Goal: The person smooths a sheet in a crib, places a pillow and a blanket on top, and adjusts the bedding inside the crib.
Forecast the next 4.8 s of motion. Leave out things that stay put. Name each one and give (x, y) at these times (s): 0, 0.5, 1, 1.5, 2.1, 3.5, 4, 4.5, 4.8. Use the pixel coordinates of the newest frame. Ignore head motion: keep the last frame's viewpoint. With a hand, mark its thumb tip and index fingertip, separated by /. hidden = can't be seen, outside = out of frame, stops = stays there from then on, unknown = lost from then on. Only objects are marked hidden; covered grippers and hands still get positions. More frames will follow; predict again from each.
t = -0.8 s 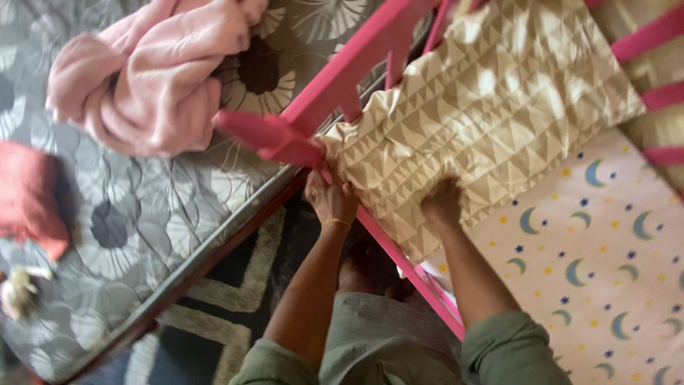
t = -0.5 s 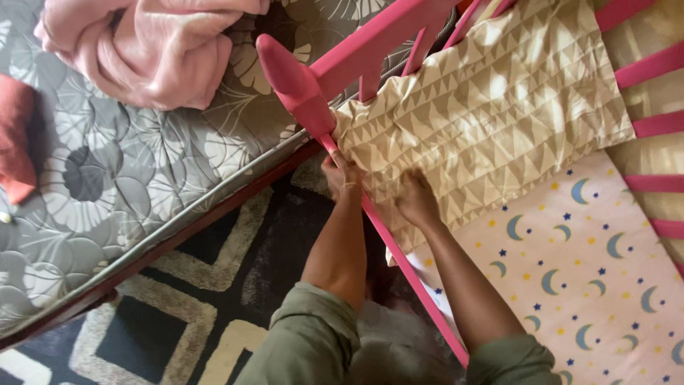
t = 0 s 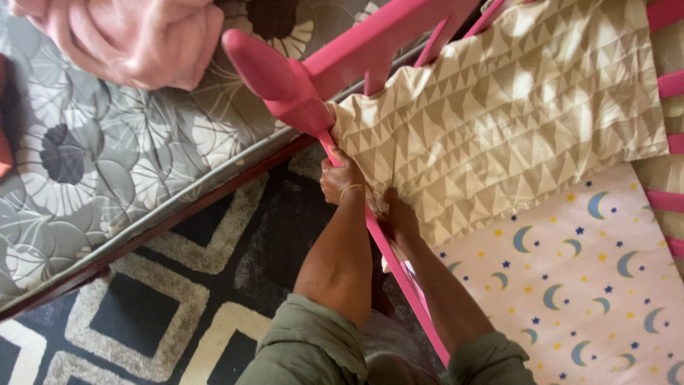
beige triangle-patterned pillow: (502, 123) (502, 114) (505, 117) (502, 121) (496, 121) (502, 122) (497, 133) (466, 155) (446, 159)
right hand: (375, 214)/(385, 194) (378, 205)/(384, 200) (347, 138)/(355, 127) (377, 116)/(380, 108) (356, 120)/(361, 112) (340, 139)/(339, 132) (365, 183)/(360, 161) (403, 259)/(457, 244) (404, 252)/(410, 254)

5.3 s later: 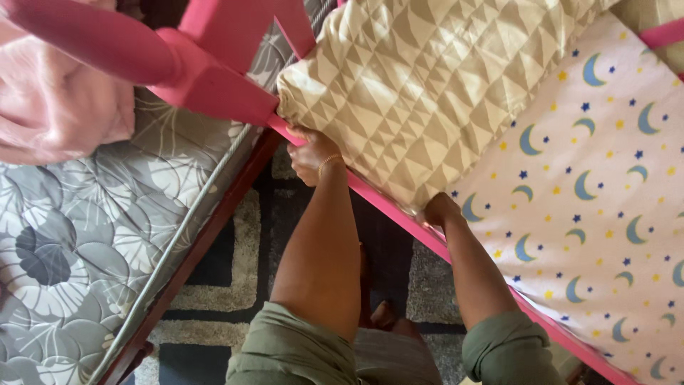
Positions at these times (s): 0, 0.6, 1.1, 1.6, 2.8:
beige triangle-patterned pillow: (438, 80) (447, 65) (429, 72) (428, 54) (428, 54)
left hand: (287, 123)/(297, 144) (288, 125)/(294, 147) (290, 125)/(297, 146) (480, 200)/(434, 184) (551, 294)/(545, 279)
right hand: (422, 217)/(432, 212) (367, 146)/(389, 115) (377, 171)/(398, 135) (512, 190)/(503, 184) (573, 333)/(572, 333)

